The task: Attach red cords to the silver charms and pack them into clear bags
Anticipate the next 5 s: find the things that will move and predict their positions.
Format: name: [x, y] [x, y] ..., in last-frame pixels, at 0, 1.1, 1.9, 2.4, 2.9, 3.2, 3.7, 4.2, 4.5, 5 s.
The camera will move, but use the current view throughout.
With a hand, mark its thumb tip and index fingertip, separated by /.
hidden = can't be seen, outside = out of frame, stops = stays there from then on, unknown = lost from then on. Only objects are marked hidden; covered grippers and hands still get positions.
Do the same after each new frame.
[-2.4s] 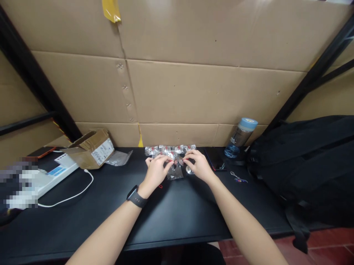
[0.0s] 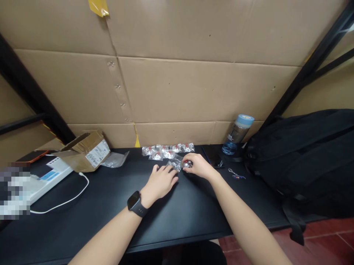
silver charms with red cord: [188, 163] [185, 170] [176, 167] [173, 163] [173, 162] [173, 163] [173, 162] [174, 165] stops
left hand: [177, 177]/[177, 173] [171, 180]/[178, 177] [165, 183]/[174, 180] [160, 180]/[172, 184] [161, 171]/[169, 169] [169, 174]/[171, 170] [170, 164]/[169, 166] [168, 166]/[166, 157] [167, 168]/[171, 164] [170, 170]/[171, 168]
right hand: [185, 169]/[182, 164] [182, 177]/[182, 171] [178, 172]/[177, 168] [172, 168]/[177, 162] [182, 166]/[178, 162] [178, 168]/[177, 168] [179, 164]/[180, 165] [181, 164]/[180, 156] [180, 166]/[175, 167] [176, 167]/[174, 168]

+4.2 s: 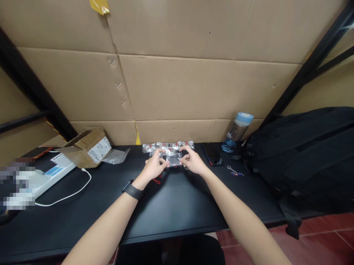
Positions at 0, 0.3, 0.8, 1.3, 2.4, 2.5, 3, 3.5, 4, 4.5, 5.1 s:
clear plastic bag: [174, 160] [173, 164] [172, 163] [184, 149] hidden hidden hidden hidden hidden [182, 150] [182, 150]
silver charms with red cord: [174, 161] [173, 165] [172, 163] [184, 149] hidden hidden hidden hidden hidden [182, 150] [182, 150]
round silver charm: hidden hidden hidden [188, 165] [175, 157] [173, 157] [171, 156] [174, 157] [176, 164] stops
round silver charm: hidden hidden hidden hidden hidden hidden hidden hidden hidden [188, 164] [183, 159]
red cord: hidden hidden hidden [160, 156] [169, 157] [170, 157] [169, 157] [172, 158] [178, 163] stops
left hand: [168, 163]/[166, 154] [167, 165]/[171, 161] [170, 166]/[170, 165] [160, 159]/[162, 159] [173, 160]/[173, 159] [172, 159]/[173, 158] [170, 158]/[171, 159] [170, 159]/[170, 160] [160, 169]/[161, 169] [161, 163]/[161, 167] [159, 168]/[164, 172]
right hand: [181, 160]/[179, 153] [180, 163]/[175, 163] [176, 163]/[174, 165] [185, 153]/[184, 148] [176, 164]/[176, 153] [174, 164]/[174, 153] [172, 165]/[173, 154] [173, 159]/[173, 161] [179, 160]/[179, 162] [189, 169]/[185, 162] [182, 165]/[179, 159]

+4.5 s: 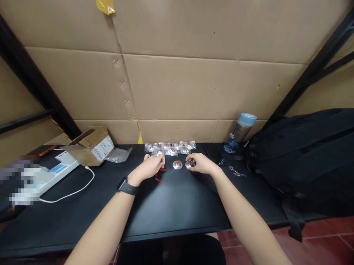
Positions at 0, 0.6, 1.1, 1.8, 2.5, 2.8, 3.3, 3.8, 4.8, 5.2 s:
round silver charm: [190, 164] [185, 159] [183, 160] [175, 158] [176, 158] [175, 159] [171, 174] stops
round silver charm: hidden hidden hidden hidden hidden hidden hidden [190, 164] [175, 157] [175, 158]
red cord: [163, 169] [161, 170] [166, 170] [172, 158] [174, 158] [174, 159] [171, 173] [171, 176] stops
red cord: [159, 175] [159, 175] hidden hidden hidden hidden [155, 173] [165, 159] [172, 157] [172, 158]
left hand: [163, 163]/[163, 166] [161, 168]/[166, 172] [164, 167]/[165, 169] [172, 159]/[174, 159] [172, 158]/[173, 160] [172, 159]/[173, 160] [153, 172]/[156, 171] [165, 162]/[167, 160] [172, 158]/[173, 159] [171, 159]/[173, 159]
right hand: [191, 169]/[187, 162] [184, 165]/[181, 159] [183, 166]/[180, 160] [175, 165]/[176, 156] [177, 159]/[176, 163] [176, 161]/[177, 164] [175, 168]/[175, 168] [191, 169]/[186, 163] [175, 165]/[176, 157] [175, 164]/[176, 153]

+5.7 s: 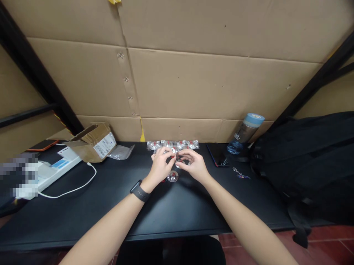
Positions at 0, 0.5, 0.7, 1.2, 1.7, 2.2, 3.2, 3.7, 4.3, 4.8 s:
round silver charm: [178, 157] [179, 158] [179, 158] [177, 160] [159, 163] hidden hidden hidden hidden hidden
round silver charm: hidden hidden hidden hidden [193, 165] [193, 165] [177, 156] stops
red cord: [163, 180] [163, 180] [163, 180] [163, 180] [163, 180] [166, 167] [174, 157] stops
left hand: [175, 157]/[176, 158] [177, 159]/[177, 159] [177, 159]/[177, 160] [178, 164]/[180, 156] [157, 169]/[159, 167] [166, 167]/[165, 168] [177, 158]/[177, 157] [175, 159]/[176, 160] stops
right hand: [177, 165]/[179, 156] [181, 160]/[181, 162] [181, 160]/[181, 163] [182, 162]/[182, 163] [191, 165]/[187, 157] [194, 171]/[190, 163] [179, 165]/[179, 153] [177, 165]/[183, 159] stops

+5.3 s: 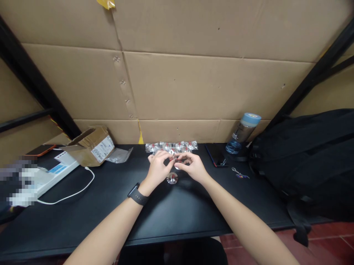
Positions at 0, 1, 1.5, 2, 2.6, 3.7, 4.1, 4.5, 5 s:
round silver charm: hidden hidden hidden [158, 165] [161, 158] [177, 156] [182, 154] [183, 154] [195, 156]
round silver charm: [177, 158] [179, 159] [183, 162] [193, 164] [192, 158] [179, 156] [183, 154] [184, 154] [197, 156]
red cord: hidden hidden hidden [157, 164] [159, 155] hidden hidden hidden [196, 156]
red cord: [175, 158] [179, 158] [184, 161] [194, 162] hidden hidden hidden hidden [199, 156]
clear plastic bag: [120, 155] [120, 155] [120, 155] [120, 155] [120, 155] [120, 155] [124, 151] [123, 154] [184, 164]
left hand: [173, 160]/[173, 162] [176, 160]/[178, 157] [168, 163]/[173, 157] [158, 165]/[159, 168] [157, 157]/[160, 157] [165, 151]/[164, 149] [129, 155]/[127, 156] [121, 145]/[122, 147] [185, 176]/[187, 174]
right hand: [176, 165]/[179, 161] [182, 163]/[181, 165] [187, 162]/[188, 163] [195, 165]/[190, 160] [196, 158]/[195, 160] [182, 155]/[178, 150] [182, 155]/[181, 149] [186, 153]/[184, 146] [193, 163]/[190, 153]

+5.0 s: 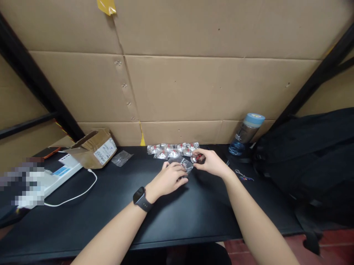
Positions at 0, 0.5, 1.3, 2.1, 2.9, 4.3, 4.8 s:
round silver charm: [197, 158] [189, 165] [188, 169] [181, 169] [178, 162] [178, 164] [176, 161]
round silver charm: [199, 158] [191, 165] [189, 169] [182, 169] [180, 162] [180, 164] [178, 161]
red cord: [198, 158] [189, 164] hidden [181, 169] hidden [179, 164] [176, 162]
red cord: [201, 158] [192, 164] hidden [183, 168] hidden [180, 164] [178, 162]
clear plastic bag: [186, 166] [180, 169] [181, 173] [177, 170] [175, 168] [178, 161] [177, 158]
left hand: [187, 178]/[189, 177] [181, 177]/[184, 175] [180, 180]/[184, 183] [178, 179]/[181, 183] [170, 168]/[173, 161] [174, 161]/[175, 161] [174, 159]/[174, 153]
right hand: [195, 165]/[191, 155] [191, 170]/[186, 165] [187, 173]/[184, 169] [181, 173]/[183, 167] [176, 164]/[177, 165] [185, 158]/[183, 157] [183, 160]/[182, 152]

